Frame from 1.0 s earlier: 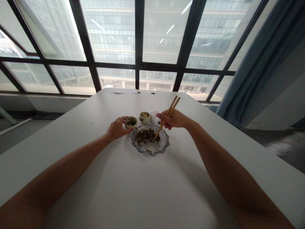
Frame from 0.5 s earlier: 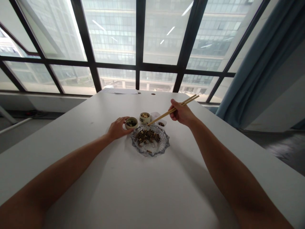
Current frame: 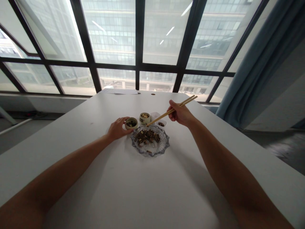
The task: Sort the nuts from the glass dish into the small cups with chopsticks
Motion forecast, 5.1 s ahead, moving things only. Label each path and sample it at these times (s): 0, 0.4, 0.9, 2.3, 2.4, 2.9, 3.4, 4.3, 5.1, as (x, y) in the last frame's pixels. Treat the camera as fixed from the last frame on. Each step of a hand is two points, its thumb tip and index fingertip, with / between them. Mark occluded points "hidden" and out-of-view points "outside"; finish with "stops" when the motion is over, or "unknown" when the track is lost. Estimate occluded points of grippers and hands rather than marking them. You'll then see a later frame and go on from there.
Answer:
pair of wooden chopsticks: (172, 111) (173, 110) (181, 107) (167, 116) (167, 116) (166, 116) (166, 117) (171, 112) (175, 109)
right hand: (168, 97)/(169, 111) (169, 97)/(169, 111) (170, 100)/(174, 111) (154, 117)/(163, 125) (153, 117)/(162, 126) (153, 117)/(162, 126) (154, 117)/(163, 125) (165, 104)/(162, 112) (168, 100)/(167, 114)

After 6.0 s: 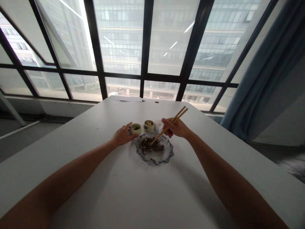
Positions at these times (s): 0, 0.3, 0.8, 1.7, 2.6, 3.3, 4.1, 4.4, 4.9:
pair of wooden chopsticks: (168, 126) (170, 125) (180, 117) (169, 126) (174, 119) (172, 122) (172, 126) (165, 129) (170, 125)
right hand: (161, 119)/(164, 130) (164, 116)/(165, 128) (173, 108)/(174, 119) (159, 120)/(164, 132) (172, 107)/(170, 120) (168, 112)/(167, 125) (160, 121)/(165, 132) (154, 126)/(161, 133) (159, 119)/(162, 129)

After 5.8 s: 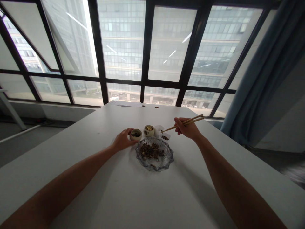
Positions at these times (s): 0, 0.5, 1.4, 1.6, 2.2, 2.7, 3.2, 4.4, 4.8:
pair of wooden chopsticks: (183, 124) (185, 123) (171, 132) (171, 133) (182, 122) (163, 130) (171, 131) (174, 127) (177, 123)
right hand: (174, 118)/(176, 127) (176, 114)/(177, 128) (158, 134)/(168, 140) (158, 134)/(168, 140) (174, 113)/(173, 125) (153, 126)/(154, 133) (158, 130)/(168, 140) (164, 120)/(168, 133) (172, 113)/(169, 125)

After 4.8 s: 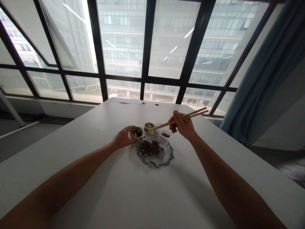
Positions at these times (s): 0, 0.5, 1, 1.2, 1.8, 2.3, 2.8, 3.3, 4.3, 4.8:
pair of wooden chopsticks: (178, 120) (173, 123) (172, 130) (172, 131) (171, 131) (178, 123) (162, 126) (162, 128) (172, 153) (172, 154)
right hand: (174, 110)/(170, 122) (168, 114)/(166, 125) (159, 132)/(168, 139) (160, 132)/(168, 138) (159, 132)/(169, 138) (169, 115)/(170, 128) (159, 121)/(155, 127) (158, 121)/(155, 128) (162, 148)/(162, 153) (162, 147)/(161, 155)

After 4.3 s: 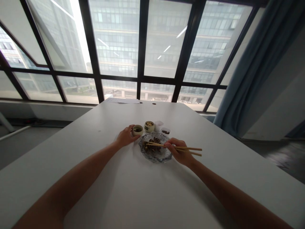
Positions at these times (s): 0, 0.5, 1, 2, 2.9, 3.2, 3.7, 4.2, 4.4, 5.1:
pair of wooden chopsticks: (174, 148) (174, 149) (181, 139) (189, 138) (180, 144) (175, 146) (175, 147) (179, 138) (169, 134) (175, 130)
right hand: (165, 143)/(165, 148) (165, 143)/(164, 151) (177, 131)/(173, 137) (184, 129)/(177, 138) (172, 138)/(170, 145) (165, 142)/(166, 147) (166, 141)/(166, 148) (174, 131)/(170, 137) (161, 128)/(159, 135) (166, 126)/(167, 134)

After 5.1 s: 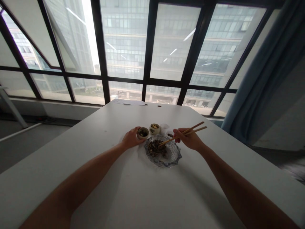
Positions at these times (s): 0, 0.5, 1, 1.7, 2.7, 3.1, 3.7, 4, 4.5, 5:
pair of wooden chopsticks: (183, 134) (178, 137) (178, 137) (180, 134) (174, 132) (173, 131) (178, 129) (176, 130) (182, 123) (189, 121)
right hand: (173, 129)/(174, 138) (169, 133)/(171, 141) (169, 134)/(170, 141) (174, 128)/(173, 136) (167, 124)/(169, 135) (164, 128)/(167, 136) (167, 125)/(170, 135) (164, 131)/(171, 137) (175, 114)/(176, 124) (178, 115)/(182, 125)

